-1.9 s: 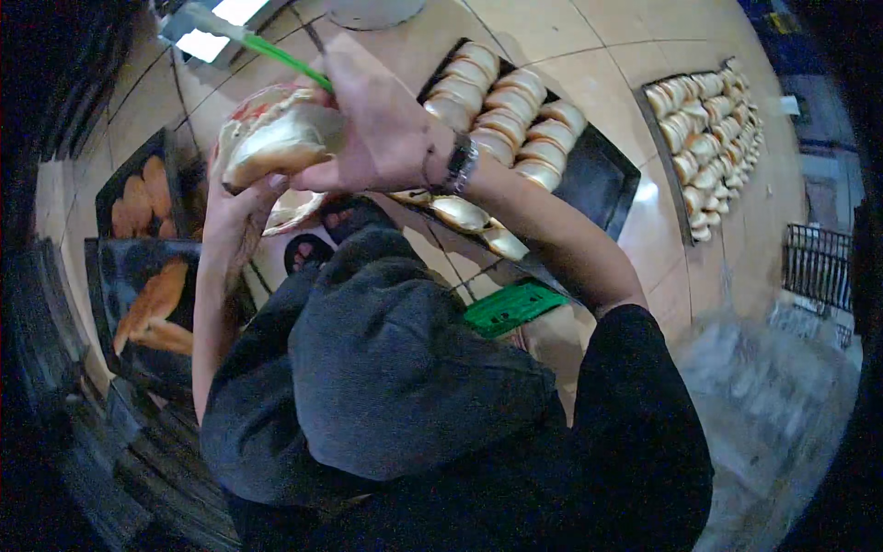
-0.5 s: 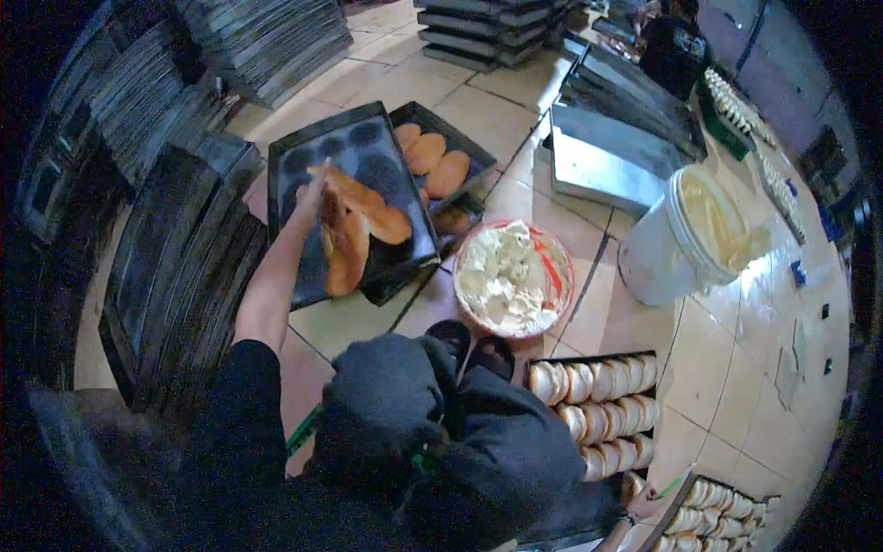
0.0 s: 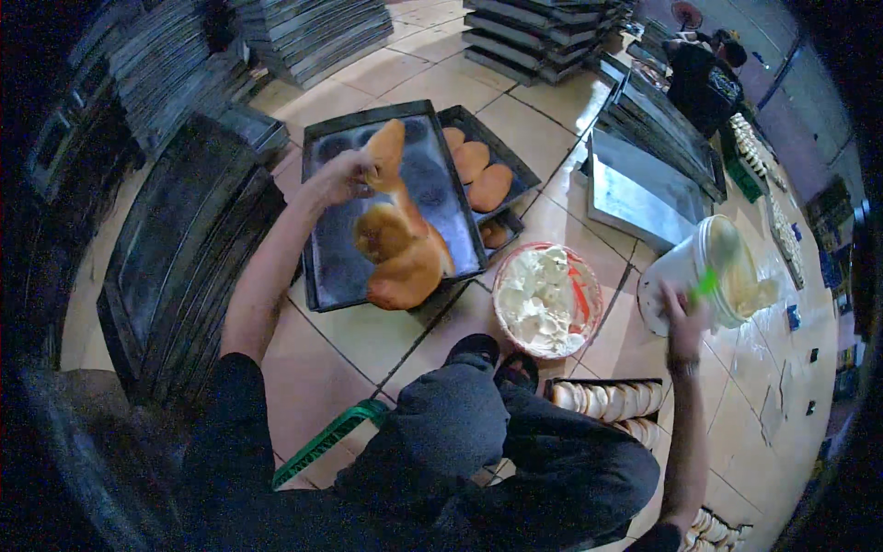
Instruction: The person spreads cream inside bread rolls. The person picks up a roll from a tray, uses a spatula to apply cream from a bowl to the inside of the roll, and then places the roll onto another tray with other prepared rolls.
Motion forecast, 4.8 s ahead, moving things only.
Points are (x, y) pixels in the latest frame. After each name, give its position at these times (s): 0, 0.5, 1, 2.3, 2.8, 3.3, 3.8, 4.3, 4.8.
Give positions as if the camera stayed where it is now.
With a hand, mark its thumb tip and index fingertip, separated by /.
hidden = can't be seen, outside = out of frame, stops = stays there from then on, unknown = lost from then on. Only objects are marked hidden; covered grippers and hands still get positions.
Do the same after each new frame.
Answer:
green-handled spatula: (715, 269) (487, 220) (538, 173) (463, 150) (432, 165) (471, 165) (446, 136) (517, 128) (634, 163)
oval golden bread roll: hidden hidden hidden (296, 144) (272, 130) (277, 87) (290, 93) (428, 186) (538, 241)
oval golden bread roll: hidden hidden hidden hidden hidden (330, 134) (401, 188) (428, 220) (454, 254)
oval golden bread roll: hidden hidden hidden (411, 202) (398, 237) (417, 194) stops
left hand: (375, 165)/(378, 167) (344, 228)/(355, 214) (235, 216)/(246, 192) (287, 160)/(294, 149) (271, 129)/(271, 121) (281, 96)/(273, 91) (297, 106)/(293, 95) (401, 168)/(402, 133) (490, 188)/(513, 187)
right hand: (660, 292)/(661, 300) (457, 231)/(457, 242) (501, 180)/(512, 186) (433, 174)/(443, 183) (405, 175)/(406, 193) (438, 189)/(455, 202) (397, 176)/(418, 173) (471, 174)/(470, 170) (596, 219)/(577, 207)

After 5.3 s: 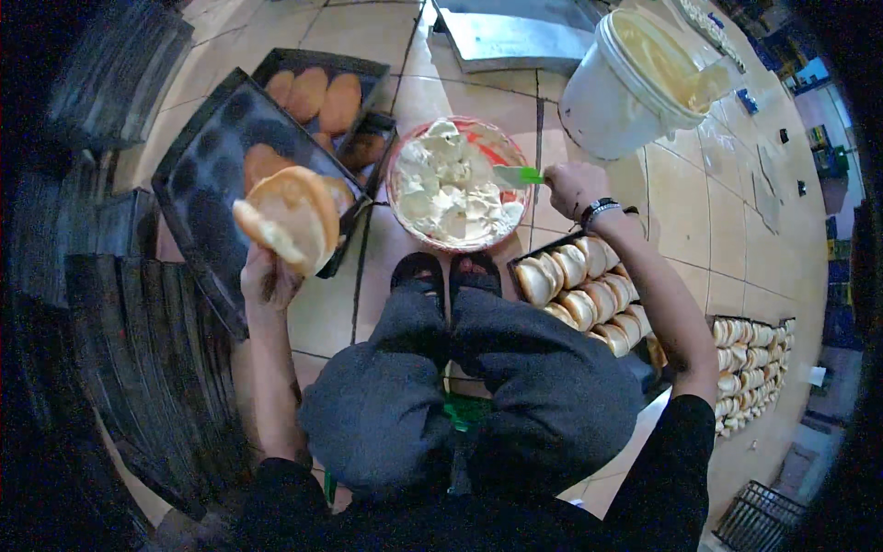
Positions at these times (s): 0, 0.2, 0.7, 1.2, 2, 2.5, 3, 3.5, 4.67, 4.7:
green-handled spatula: (524, 175) (526, 192) (467, 231) (475, 168) (440, 168) (509, 214) (488, 219) (503, 189) (620, 264) (638, 277)
oval golden bread roll: (290, 221) (309, 236) (326, 251) (378, 224) (374, 181) (340, 175) (423, 205) (384, 187) (610, 294) (621, 303)
left hand: (272, 248)/(286, 204) (263, 272)/(286, 228) (295, 254)/(318, 229) (317, 229)/(365, 201) (358, 171)/(374, 157) (348, 190)/(339, 168) (446, 230)/(421, 163) (394, 186)/(388, 163) (458, 236)/(464, 191) (428, 216)/(429, 176)
right hand: (551, 179)/(550, 178) (543, 195)/(545, 195) (476, 237)/(483, 237) (486, 190)/(478, 174) (515, 196)/(475, 168) (540, 258)/(523, 228) (520, 255)/(508, 235) (532, 232)/(522, 209) (580, 309)/(623, 273) (601, 322)/(641, 292)

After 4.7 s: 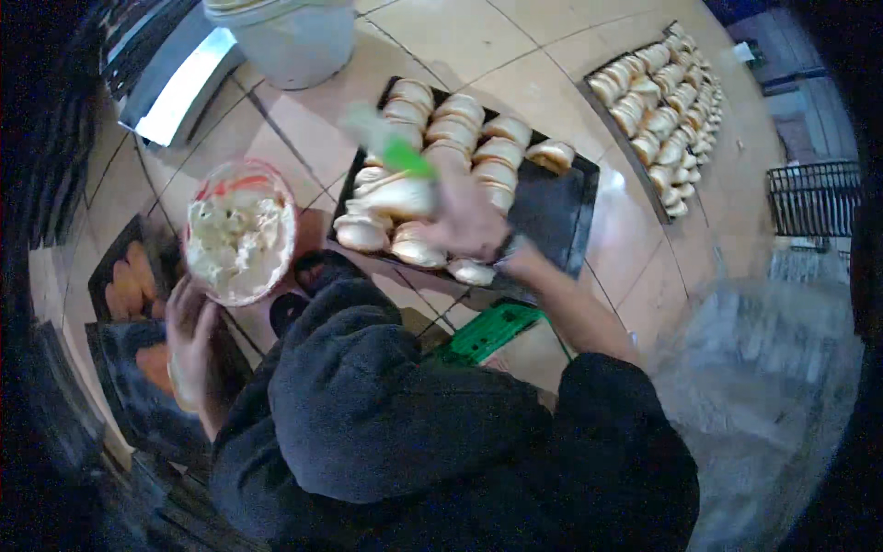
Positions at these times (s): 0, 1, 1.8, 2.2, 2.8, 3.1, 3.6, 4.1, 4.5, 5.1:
green-handled spatula: (397, 152) (541, 145) (155, 156) (146, 206) (175, 225) (180, 217) (249, 203) (247, 236) (192, 228) (171, 258)
oval golden bread roll: (397, 196) (528, 147) (549, 177) stops
oval golden bread roll: (179, 375) (127, 427) (168, 330) (173, 324) (189, 313) (176, 301) (196, 377) (211, 369) (204, 340) (170, 335)
left hand: (208, 309)/(187, 280) (141, 435)/(138, 421) (152, 343)/(144, 314) (159, 336)/(153, 309) (177, 354)/(165, 315) (170, 349)/(169, 316) (169, 402)/(169, 380) (190, 401)/(186, 380) (176, 379)/(179, 340) (150, 360)/(155, 322)
right hand: (407, 227)/(417, 159) (521, 158)/(529, 162) (162, 220)/(179, 221) (157, 274)/(171, 256) (195, 296)/(192, 276) (202, 267)/(195, 267) (267, 201)/(269, 192) (254, 240)/(264, 240) (209, 238)/(205, 235) (199, 216)/(160, 245)

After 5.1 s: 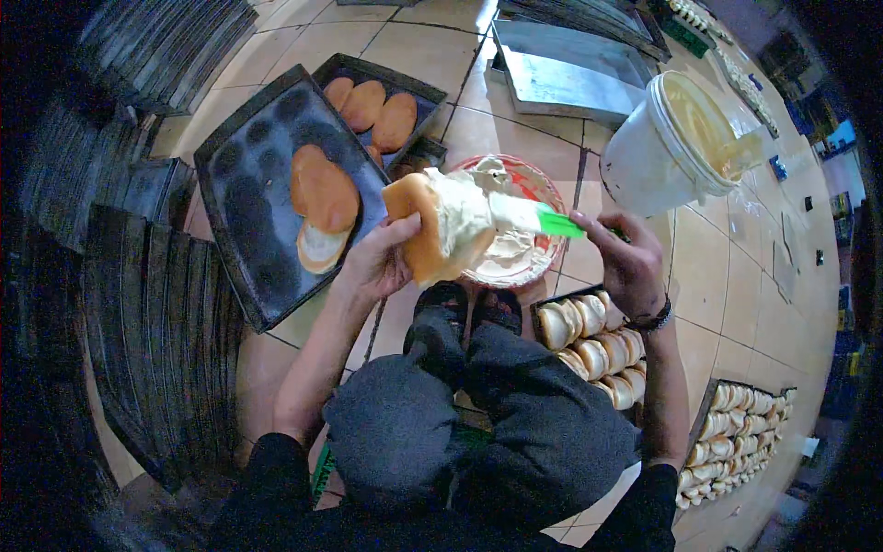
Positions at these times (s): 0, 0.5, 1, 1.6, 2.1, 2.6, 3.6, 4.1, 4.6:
green-handled spatula: (549, 221) (513, 256) (489, 236) (544, 308) (524, 277) (598, 254) (639, 405) (664, 422) (613, 207)
oval golden bread roll: (439, 225) (397, 185) (423, 209) (429, 222) (463, 215) (562, 287) (668, 448) (643, 437) (643, 437)
oval golden bread roll: (328, 196) (328, 196) (328, 196) (328, 196) (328, 196) (328, 196) (301, 174) (287, 163) (411, 255)
left hand: (406, 212)/(435, 197) (386, 183)/(394, 169) (441, 225)/(425, 172) (412, 211)/(427, 202) (458, 200)/(466, 196) (517, 303)/(536, 253) (416, 203)/(411, 193) (297, 163)/(301, 154) (390, 240)/(393, 226)
right hand: (597, 240)/(571, 214) (548, 288)/(536, 265) (531, 279)/(518, 250) (569, 335)/(562, 307) (567, 315)/(558, 285) (552, 318)/(605, 275) (621, 430)/(637, 424) (656, 423)/(660, 429) (573, 238)/(560, 229)

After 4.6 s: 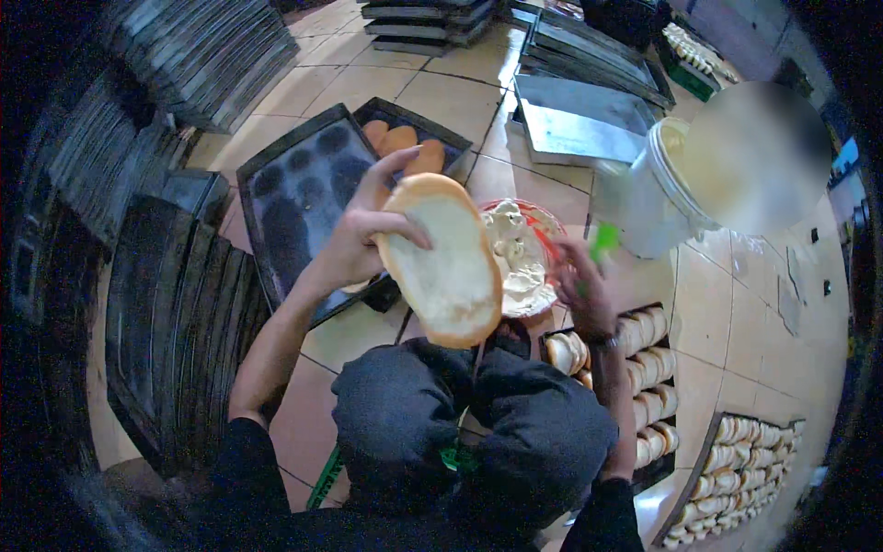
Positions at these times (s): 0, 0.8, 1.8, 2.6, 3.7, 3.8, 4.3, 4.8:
green-handled spatula: (604, 235) (582, 222) (560, 219) (521, 243) (537, 256) (552, 254) (509, 279) (558, 326)
oval golden bread roll: (440, 259) (501, 254) (395, 227) (384, 282) (469, 261) (460, 254) (451, 207) (458, 239)
left hand: (422, 251)/(426, 238) (479, 259)/(485, 232) (357, 227)/(373, 218) (353, 271)/(372, 263) (431, 236)/(466, 227) (431, 233)/(460, 224) (430, 191)/(449, 185) (482, 267)/(460, 213)
right hand: (570, 260)/(560, 254) (547, 256)/(535, 239) (557, 246)/(555, 243) (532, 246)/(533, 246) (585, 267)/(556, 244) (603, 268)/(573, 244) (574, 303)/(544, 273) (570, 351)/(567, 328)

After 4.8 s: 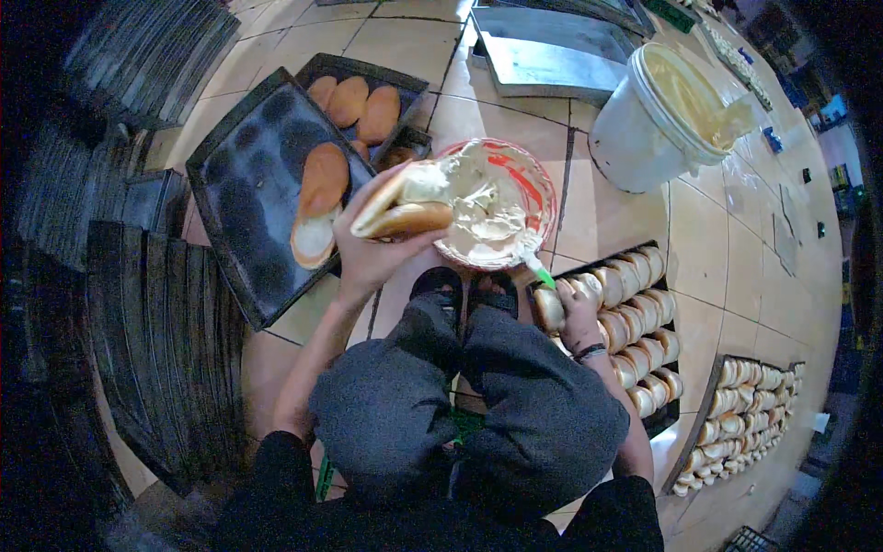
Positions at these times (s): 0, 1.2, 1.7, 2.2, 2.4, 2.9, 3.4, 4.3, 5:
green-handled spatula: (542, 275) (536, 278) (498, 236) (557, 191) (597, 246) (637, 397) (639, 404) (502, 169) (523, 160)
oval golden bread roll: (403, 201) (423, 217) (450, 194) (517, 230) (567, 280) (616, 401) (619, 404) hidden hidden
oval golden bread roll: (315, 236) (315, 236) (315, 236) (315, 236) (315, 236) (315, 236) (322, 234) (387, 207) (437, 235)
left hand: (438, 229)/(401, 170) (398, 215)/(417, 201) (437, 181)/(446, 176) (491, 259)/(486, 203) (445, 250)/(445, 199) (269, 232)/(271, 231) (295, 229)/(303, 228) (380, 212)/(370, 167) (398, 215)/(428, 205)
right hand: (559, 301)/(552, 276) (559, 306)/(551, 278) (548, 276)/(535, 248) (514, 251)/(562, 199) (573, 316)/(619, 280) (617, 420)/(640, 412) (611, 419)/(641, 413) (475, 213)/(475, 201) (506, 199)/(478, 196)

